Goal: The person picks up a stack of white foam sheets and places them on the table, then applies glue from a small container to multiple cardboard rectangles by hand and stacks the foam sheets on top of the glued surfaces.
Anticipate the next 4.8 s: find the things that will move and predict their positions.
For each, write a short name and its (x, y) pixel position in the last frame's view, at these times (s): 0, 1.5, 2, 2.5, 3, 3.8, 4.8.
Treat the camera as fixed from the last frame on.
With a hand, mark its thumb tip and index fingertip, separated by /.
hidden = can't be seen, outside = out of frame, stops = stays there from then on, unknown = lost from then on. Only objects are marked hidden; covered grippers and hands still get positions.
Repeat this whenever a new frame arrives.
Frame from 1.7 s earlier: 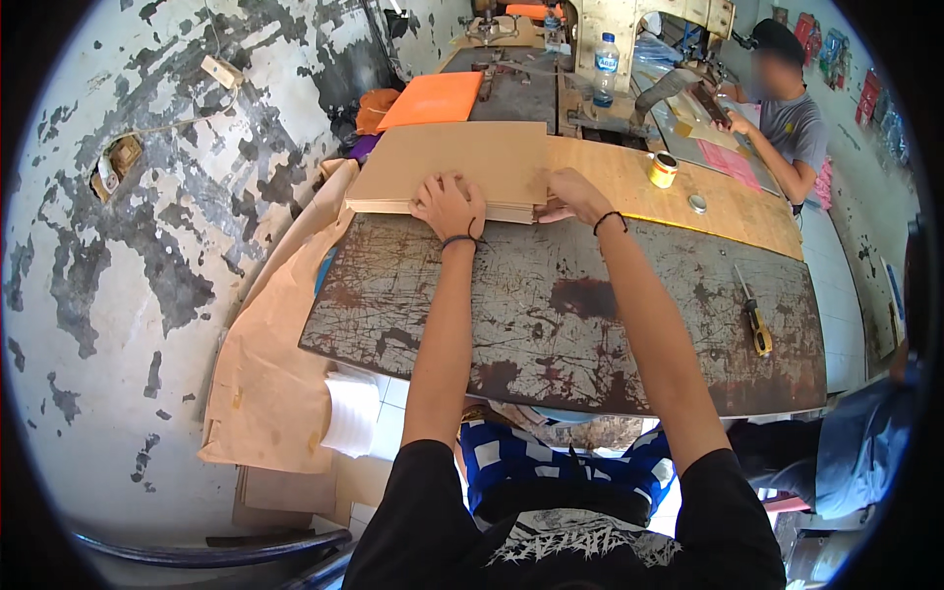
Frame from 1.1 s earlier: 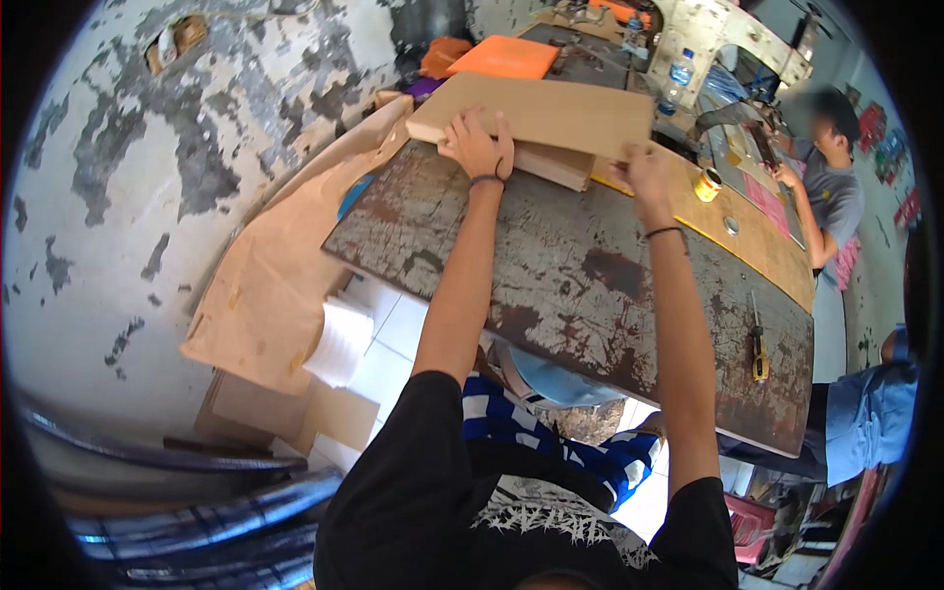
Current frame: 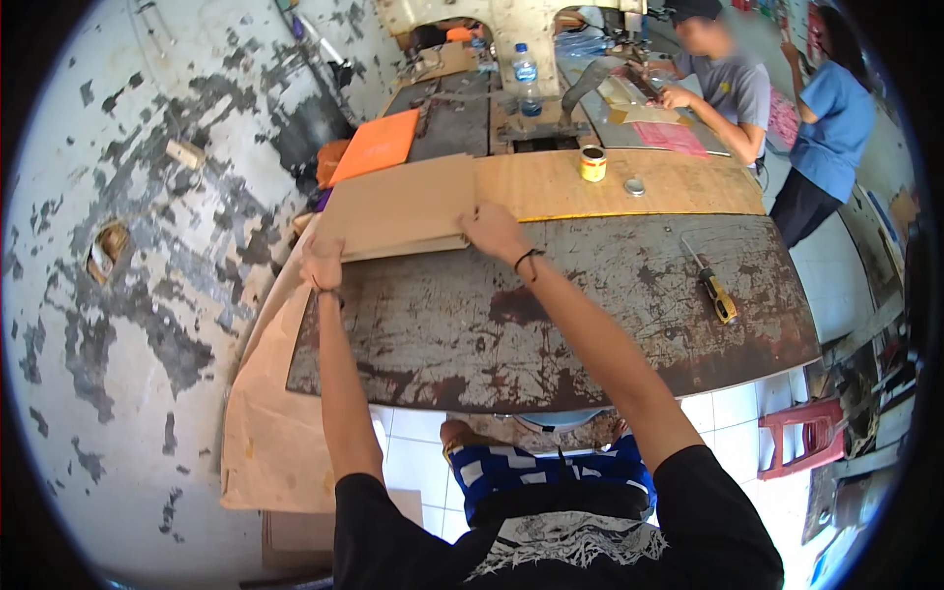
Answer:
stack of white foam sheets: (379, 435) (379, 435) (379, 435) (375, 452) (373, 452) (383, 433) (355, 442)
left hand: (331, 236)/(311, 235) (441, 239)/(431, 214) (376, 479)/(371, 491) (380, 473)/(388, 497) (379, 475)/(389, 478) (385, 465)/(388, 476) (354, 477)/(363, 477)
right hand: (461, 216)/(475, 223) (485, 199)/(485, 190) (363, 440)/(365, 433) (469, 419)/(475, 415) (547, 419)/(551, 414) (567, 416)/(571, 411) (538, 445)/(543, 439)

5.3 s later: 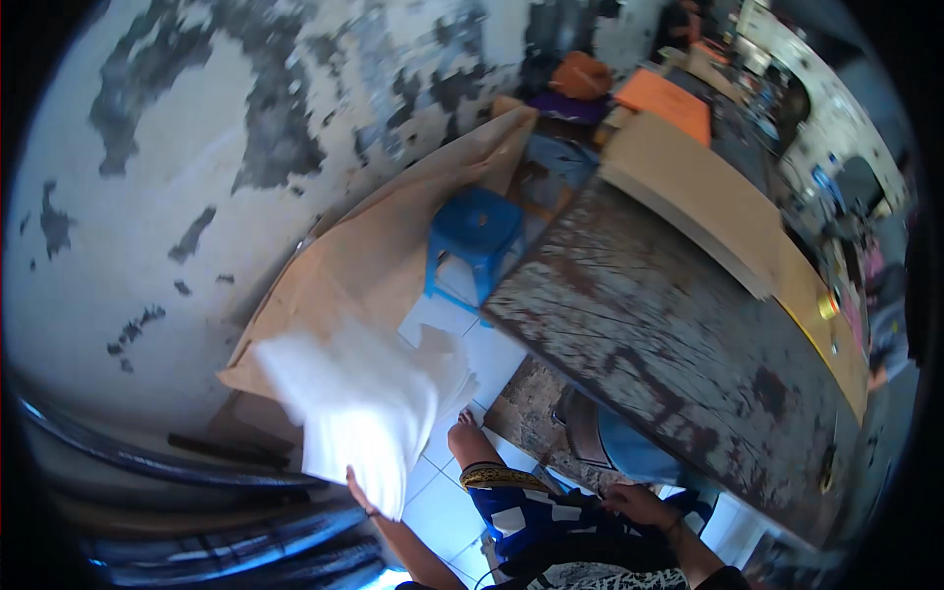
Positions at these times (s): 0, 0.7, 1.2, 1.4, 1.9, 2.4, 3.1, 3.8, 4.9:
stack of white foam sheets: (361, 406) (252, 316) (444, 316) (516, 266) (653, 274) (619, 256) (552, 309) (621, 349) (597, 348)
loose white foam sheet: hidden hidden hidden hidden hidden (847, 347) (804, 339) hidden (773, 376)
left hand: (345, 467)/(362, 446) (66, 251)/(112, 155) (610, 299)/(551, 210) (682, 254)/(633, 197) (637, 351)/(601, 297) (627, 341)/(591, 287) (495, 279)/(470, 236) (595, 317)/(569, 265) (539, 262)/(517, 241)

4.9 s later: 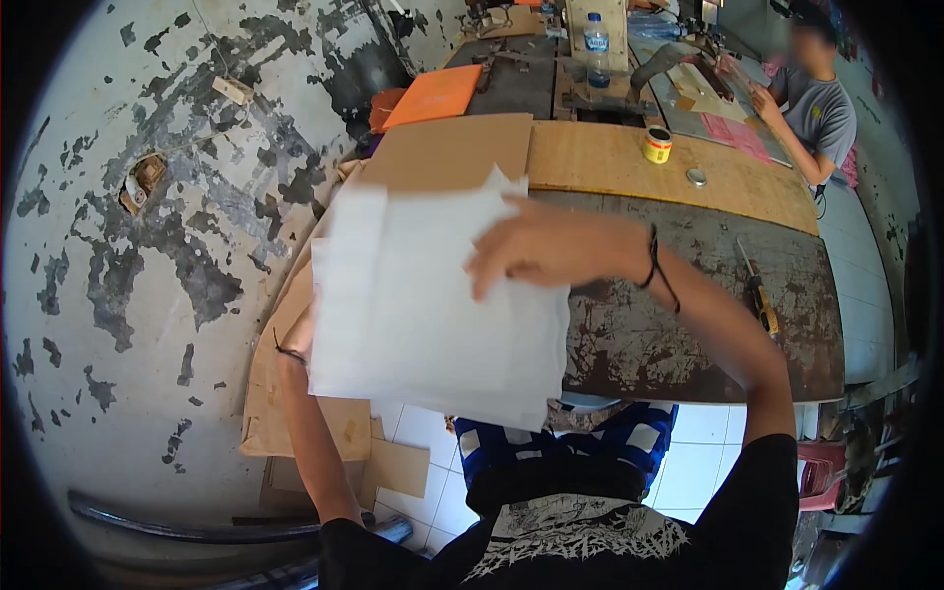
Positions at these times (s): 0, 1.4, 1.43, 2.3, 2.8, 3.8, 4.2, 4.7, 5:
brown cardboard sheet: (450, 153) (450, 153) (450, 153) (450, 153) (443, 154) (555, 152) (544, 159) stops
stack of brown cardboard sheets: (450, 162) (450, 162) (450, 162) (450, 162) (442, 167) (535, 203) (525, 203) (559, 164) (559, 164)
stack of white foam sheets: (435, 317) (459, 327) (460, 329) (245, 101) (246, 148) (327, 114) (364, 121) (397, 137) (396, 134)
left hand: (321, 291)/(328, 280) (378, 341)/(375, 302) (379, 344)/(375, 304) (206, 207)/(225, 197) (227, 231)/(243, 222) (296, 169)/(309, 169) (343, 157)/(352, 159) (381, 164)/(372, 190) (357, 160)/(334, 202)
right hand: (517, 274)/(492, 294) (525, 297)/(564, 224) (529, 297)/(571, 224) (570, 128)/(570, 160) (493, 169)/(503, 181) (622, 176)/(624, 198) (614, 186)/(615, 203) (611, 187)/(622, 191) (608, 196)/(619, 191)

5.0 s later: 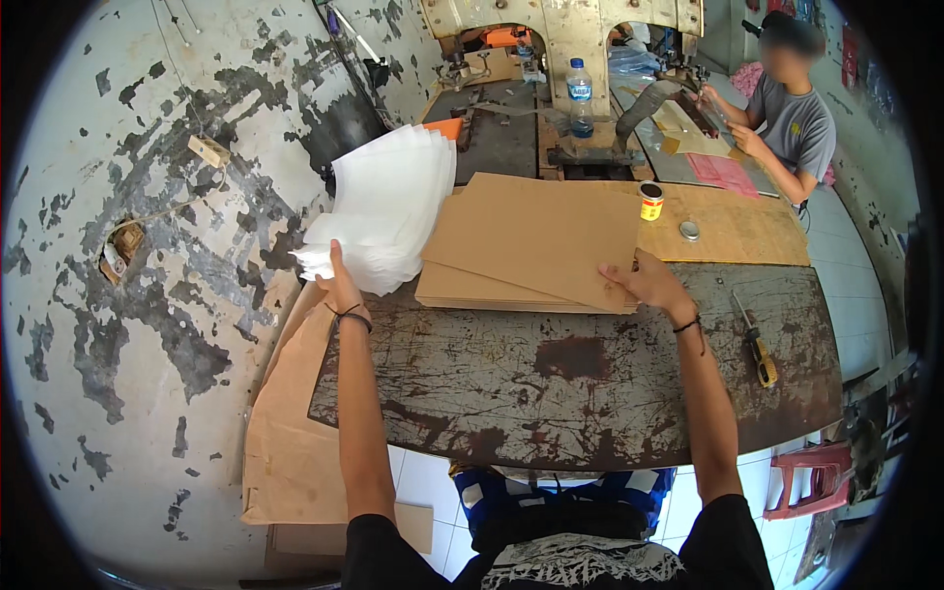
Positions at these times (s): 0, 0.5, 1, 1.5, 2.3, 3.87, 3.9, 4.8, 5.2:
brown cardboard sheet: (537, 237) (550, 216) (635, 294) (655, 412) (637, 391) (623, 383) (621, 385) (622, 383) (624, 377)
left hand: (342, 239)/(321, 279) (344, 250)/(326, 267) (386, 300)/(351, 285) (519, 315)/(520, 268) (529, 296)/(522, 247) (627, 390)/(648, 351) (627, 393)/(646, 350) (618, 465)/(643, 437) (615, 457)/(638, 435)
right hand: (603, 268)/(612, 257) (625, 241)/(633, 236) (746, 326)/(730, 319) (735, 423)/(721, 417) (715, 410)/(728, 386) (668, 334)/(667, 310) (667, 336)/(666, 312) (672, 330)/(675, 298) (697, 319)/(690, 287)

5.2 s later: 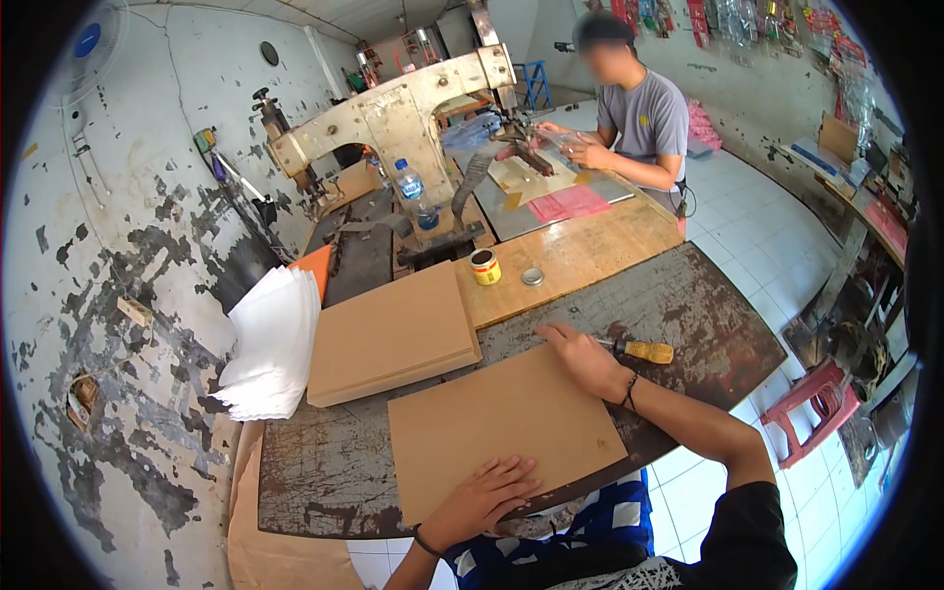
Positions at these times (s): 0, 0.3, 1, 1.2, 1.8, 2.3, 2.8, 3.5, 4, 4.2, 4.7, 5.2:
left hand: (522, 505)/(539, 479) (522, 462)/(525, 457) (466, 402)/(468, 410) (464, 395)/(466, 406) (430, 382)/(438, 387) (478, 404)/(480, 407) (507, 437)/(487, 385) (458, 405)/(471, 382) (326, 364)/(365, 391) (342, 372)/(406, 359) (340, 365)/(362, 330) (281, 374)/(322, 322)
right hand: (565, 353)/(545, 328) (563, 354)/(546, 336) (549, 374)/(543, 369) (553, 376)/(547, 372) (549, 375)/(543, 370) (542, 323)/(538, 321) (480, 280)/(496, 242) (482, 276)/(496, 232) (492, 278)/(499, 236) (494, 279)/(500, 236) (489, 280)/(500, 242) (486, 281)/(500, 243)

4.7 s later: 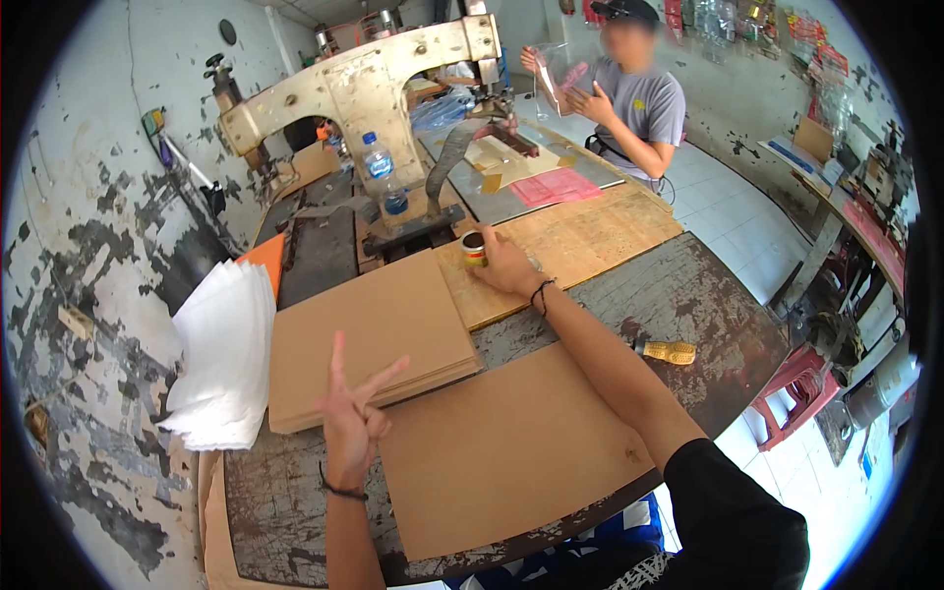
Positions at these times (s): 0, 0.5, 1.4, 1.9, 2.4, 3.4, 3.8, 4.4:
left hand: (306, 397)/(326, 341) (230, 410)/(275, 334) (488, 411)/(458, 334) (454, 423)/(406, 355) (452, 426)/(404, 359) unknown
right hand: (467, 270)/(479, 227) (464, 272)/(479, 228) (468, 262)/(475, 221) (477, 271)/(474, 225) (473, 264)/(468, 232) (475, 273)/(479, 248) (471, 194)/(482, 220) (468, 121)/(467, 149)

